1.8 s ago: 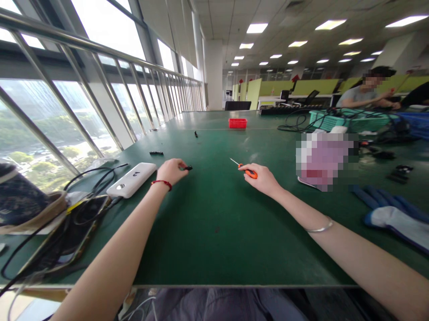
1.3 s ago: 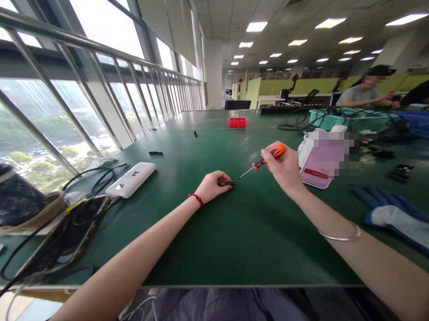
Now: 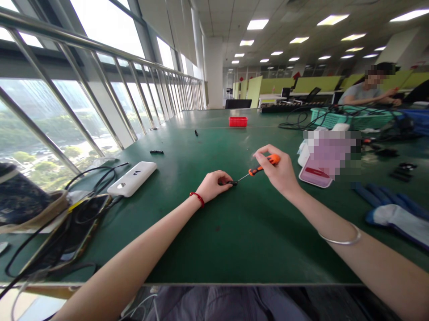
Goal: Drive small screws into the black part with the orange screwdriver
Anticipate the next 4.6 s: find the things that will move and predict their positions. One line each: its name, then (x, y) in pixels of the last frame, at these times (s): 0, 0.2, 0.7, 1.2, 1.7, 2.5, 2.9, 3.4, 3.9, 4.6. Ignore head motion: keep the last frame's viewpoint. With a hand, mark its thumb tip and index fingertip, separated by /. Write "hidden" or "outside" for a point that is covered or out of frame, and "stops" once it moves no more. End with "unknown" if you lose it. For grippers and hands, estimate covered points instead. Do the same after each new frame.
right hand: (256, 156)/(257, 158) (256, 161)/(259, 151) (255, 160)/(260, 149) (253, 160)/(256, 155) (253, 159)/(256, 155) (250, 163)/(253, 156) (249, 165)/(254, 151) (253, 160)/(255, 150) (253, 162)/(255, 149) (251, 163)/(254, 152)

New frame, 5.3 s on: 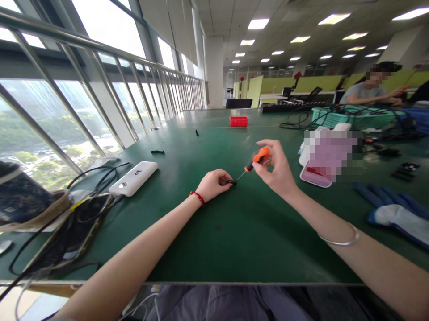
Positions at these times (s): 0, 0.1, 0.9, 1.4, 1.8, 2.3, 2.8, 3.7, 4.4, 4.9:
orange-handled screwdriver: (254, 163) (260, 169) (259, 170) (260, 171) (261, 169) (259, 169) (255, 163) (258, 166) (254, 163) (256, 169)
right hand: (251, 164)/(257, 148) (252, 163)/(256, 152) (252, 163)/(257, 151) (251, 161)/(254, 155) (253, 160)/(256, 158) (252, 163)/(253, 154) (252, 163)/(256, 148) (252, 161)/(255, 156) (251, 164)/(256, 148) (250, 165)/(254, 153)

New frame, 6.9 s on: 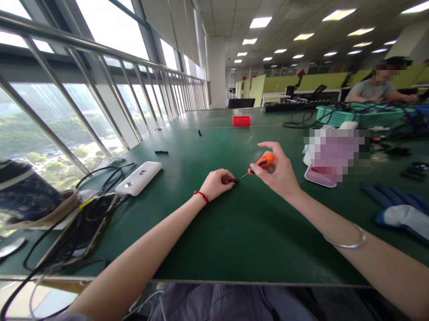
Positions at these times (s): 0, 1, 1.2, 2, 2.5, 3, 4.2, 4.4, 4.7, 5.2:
orange-handled screwdriver: (258, 166) (262, 173) (261, 174) (261, 175) (261, 175) (259, 175) (259, 170) stops
right hand: (252, 167)/(257, 152) (259, 166)/(260, 175) (257, 167)/(258, 176) (257, 167)/(259, 177) (257, 168)/(259, 178) (253, 171)/(258, 176) (254, 165)/(260, 156) (252, 166)/(255, 162) stops

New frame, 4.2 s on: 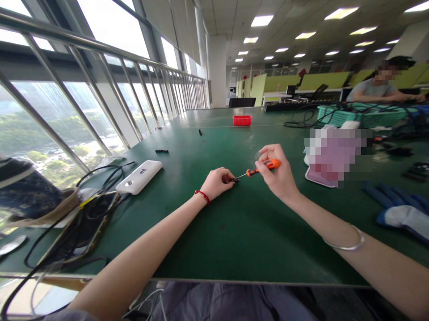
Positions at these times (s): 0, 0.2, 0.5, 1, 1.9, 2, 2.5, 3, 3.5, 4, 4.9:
orange-handled screwdriver: (260, 169) (259, 172) (259, 174) (259, 171) (256, 166) (258, 176) (259, 173) (255, 164) (259, 171) (254, 166) (257, 160)
right hand: (255, 164)/(261, 155) (253, 166)/(255, 162) (250, 169)/(254, 160) (250, 170)/(253, 160) (252, 173)/(257, 155) (250, 171)/(256, 158) (249, 171)/(252, 162) (251, 170)/(256, 152) (251, 168)/(254, 161) (251, 170)/(256, 153) (251, 165)/(249, 164)

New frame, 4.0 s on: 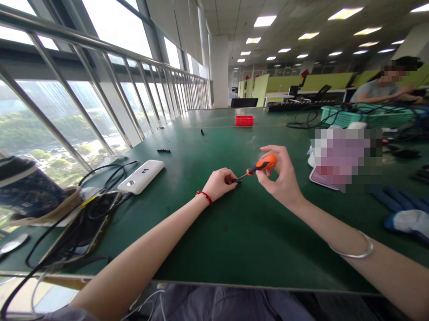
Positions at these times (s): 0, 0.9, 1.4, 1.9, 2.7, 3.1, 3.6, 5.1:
orange-handled screwdriver: (259, 167) (261, 160) (250, 172) (249, 173) (251, 170) (250, 175) (249, 172) (250, 178)
small black plastic part: (235, 180) (236, 172) (239, 175) (240, 178) (234, 178) (180, 160) (229, 175) (241, 180)
left hand: (236, 185)/(236, 183) (236, 177)/(236, 175) (239, 169)/(239, 174) (239, 175)/(238, 183) (235, 174)/(236, 180) (184, 164)/(180, 165) (231, 178)/(231, 180) (238, 181)/(240, 183)
right hand: (255, 171)/(260, 154) (255, 166)/(253, 165) (245, 178)/(244, 175) (245, 181)/(242, 175) (247, 174)/(245, 174) (245, 179)/(244, 179) (246, 181)/(241, 175) (243, 184)/(244, 182)

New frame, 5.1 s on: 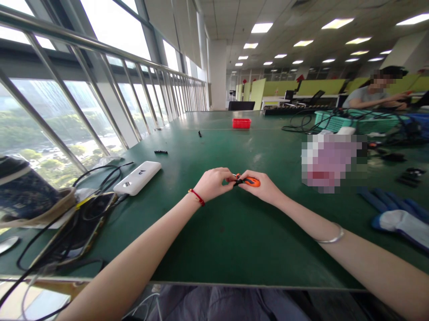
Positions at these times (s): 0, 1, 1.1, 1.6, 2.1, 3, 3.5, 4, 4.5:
orange-handled screwdriver: (246, 179) (244, 178) (244, 177) (246, 174) (248, 174) (254, 169) (251, 174) stops
small black plastic part: (237, 182) (236, 182) (236, 181) (235, 183) (235, 182) (234, 184) (169, 168) (166, 172) (166, 172)
left hand: (234, 183)/(236, 185) (230, 177)/(230, 179) (231, 178)/(229, 180) (229, 176)/(230, 176) (235, 186)/(236, 179) (232, 187)/(233, 186) (172, 170)/(169, 172) (168, 169)/(160, 172) (168, 170)/(162, 173)
right hand: (239, 186)/(240, 184) (237, 185)/(239, 183) (237, 184)/(237, 181) (241, 180)/(240, 179) (244, 179)/(242, 179) (250, 174)/(248, 175) (248, 177)/(245, 179) stops

